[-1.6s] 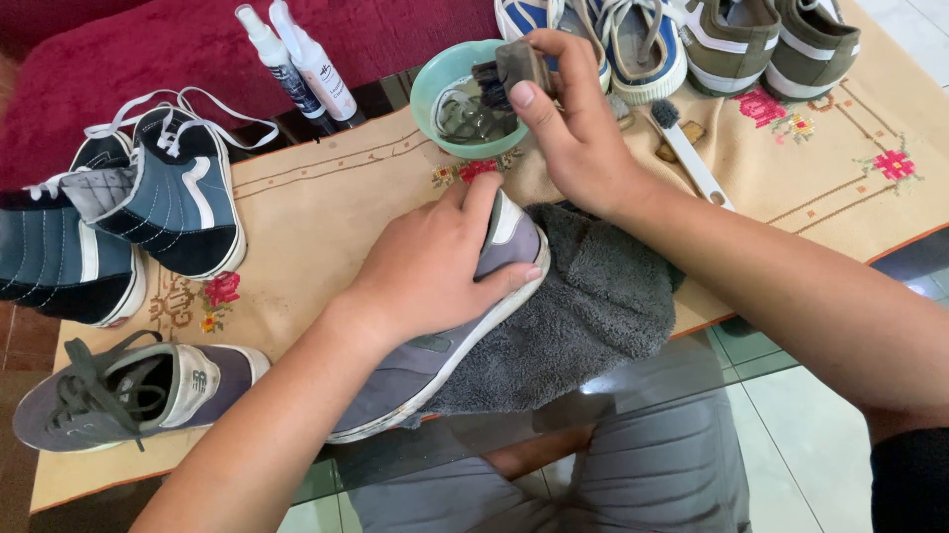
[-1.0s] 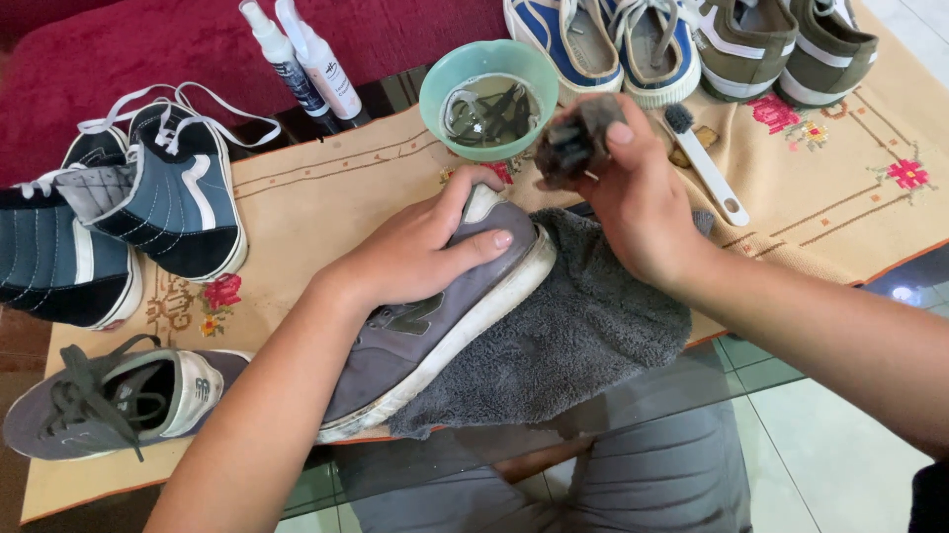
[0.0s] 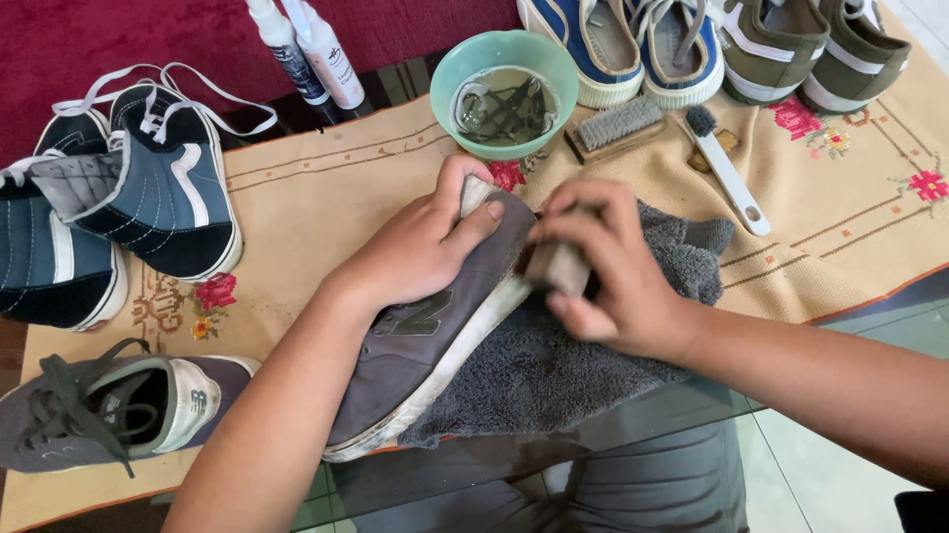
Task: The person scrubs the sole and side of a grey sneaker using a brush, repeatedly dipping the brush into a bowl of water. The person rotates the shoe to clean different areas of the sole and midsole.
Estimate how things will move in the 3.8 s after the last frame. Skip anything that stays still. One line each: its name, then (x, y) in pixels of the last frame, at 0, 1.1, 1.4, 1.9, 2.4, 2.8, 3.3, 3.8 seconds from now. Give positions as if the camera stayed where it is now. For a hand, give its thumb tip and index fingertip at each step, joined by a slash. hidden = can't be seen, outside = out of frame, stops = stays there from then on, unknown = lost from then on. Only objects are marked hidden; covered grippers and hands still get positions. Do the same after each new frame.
wooden block brush with dark bristles: (558, 262) (564, 215) (546, 263) (551, 241) (537, 305) (541, 289) (549, 273) (552, 268)
left hand: (495, 205)/(491, 187) (529, 313)/(485, 151) (502, 331)/(489, 164) (520, 332)/(493, 171) (502, 326)/(491, 173) (506, 326)/(489, 171) (511, 331)/(490, 171) (513, 333)/(492, 173)
right hand: (552, 290)/(538, 222) (559, 234)/(558, 185) (543, 308)/(530, 244) (540, 275)/(540, 224) (538, 337)/(520, 284) (530, 306)/(525, 257) (536, 317)/(525, 264) (539, 291)/(532, 251)

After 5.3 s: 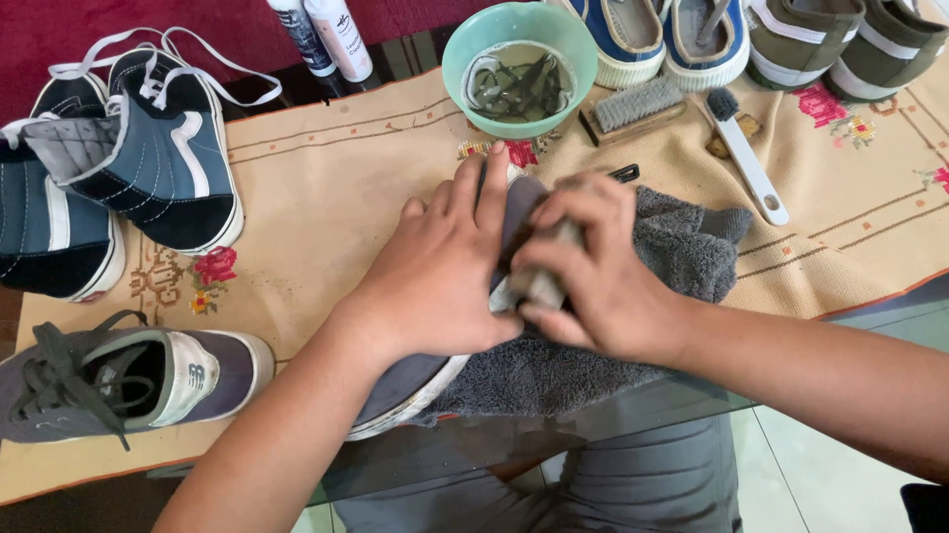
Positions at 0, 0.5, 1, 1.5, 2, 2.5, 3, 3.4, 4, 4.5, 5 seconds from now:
wooden block brush with dark bristles: (546, 269) (567, 226) (549, 275) (546, 286) (572, 247) (564, 258) (545, 304) (548, 301) (579, 249) (553, 302) (551, 302)
left hand: (531, 317)/(501, 156) (519, 318)/(502, 152) (525, 317)/(499, 152) (522, 320)/(496, 151) (516, 315)/(494, 152) (522, 316)/(497, 153) (510, 320)/(501, 155) stops
right hand: (531, 303)/(525, 254) (537, 266)/(539, 220) (529, 295)/(530, 251) (533, 307)/(529, 271) (544, 276)/(549, 229) (544, 282)/(545, 236) (533, 329)/(522, 287) (537, 355)/(515, 293) (552, 282)/(548, 237) (538, 334)/(519, 296) (534, 325)/(519, 260)

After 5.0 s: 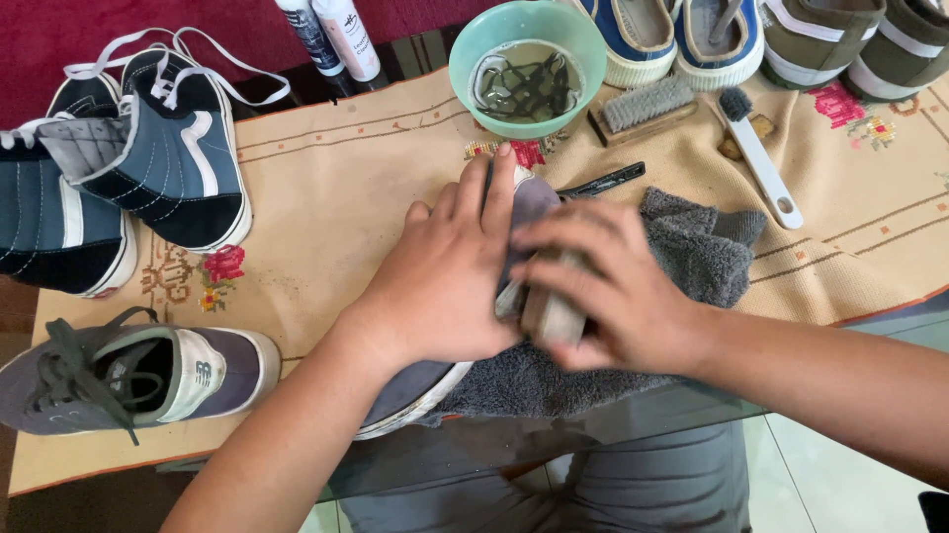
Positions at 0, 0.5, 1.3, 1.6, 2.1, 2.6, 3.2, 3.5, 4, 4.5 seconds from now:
wooden block brush with dark bristles: (556, 303) (586, 216) (584, 218) (562, 263) (587, 203) (547, 298) (585, 209) (568, 242) (591, 208) (584, 246)
right hand: (538, 327)/(524, 261) (560, 247)/(566, 177) (561, 248)/(573, 198) (544, 289)/(546, 235) (571, 227)/(579, 178) (537, 328)/(532, 275) (565, 232)/(577, 188) (552, 264)/(559, 222) (576, 236)/(574, 196) (580, 250)/(570, 210)

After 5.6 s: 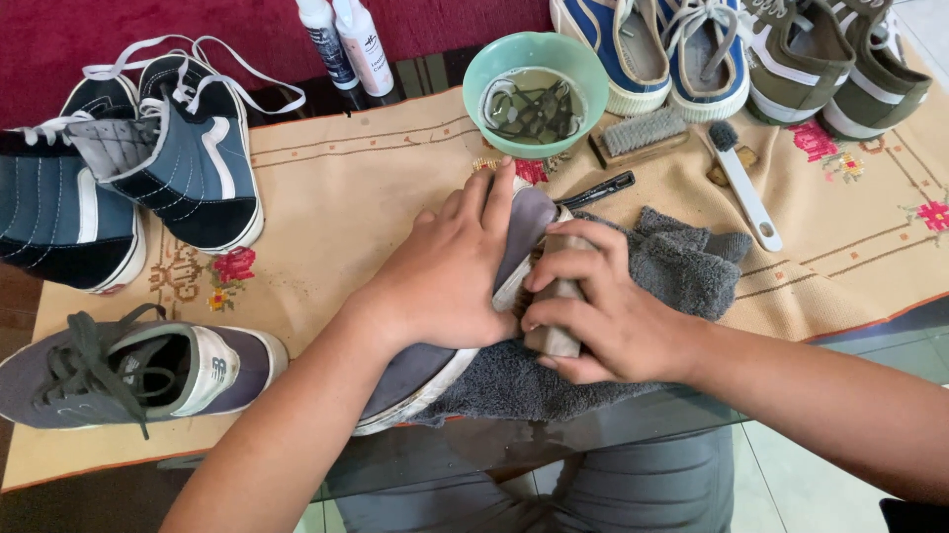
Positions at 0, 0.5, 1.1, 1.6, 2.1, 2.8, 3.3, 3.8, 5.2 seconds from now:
wooden block brush with dark bristles: (556, 296) (586, 237) (561, 291) (589, 237) (573, 271) (604, 209) (597, 198) (579, 248) (574, 238)
right hand: (553, 339)/(542, 291) (568, 256)/(572, 223) (548, 318)/(548, 278) (564, 260)/(573, 225) (558, 297)/(557, 263) (594, 213)/(602, 185) (581, 210)/(591, 184) (563, 274)/(563, 238) (554, 260)/(553, 211)

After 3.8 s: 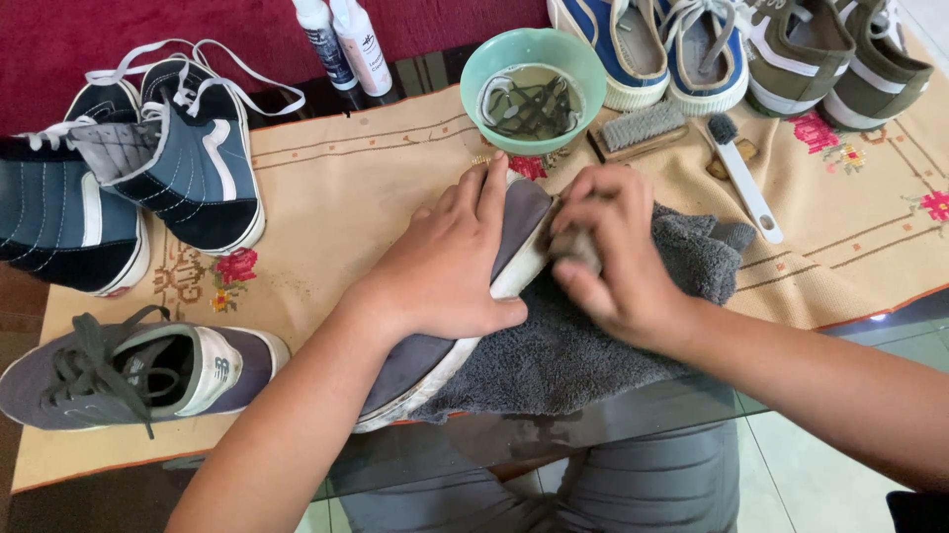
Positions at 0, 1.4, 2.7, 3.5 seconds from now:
wooden block brush with dark bristles: (574, 244) (569, 234) (537, 75) (539, 50)
right hand: (559, 270)/(558, 235) (550, 257)/(548, 208) (530, 102)/(541, 61) (520, 85)/(526, 19)

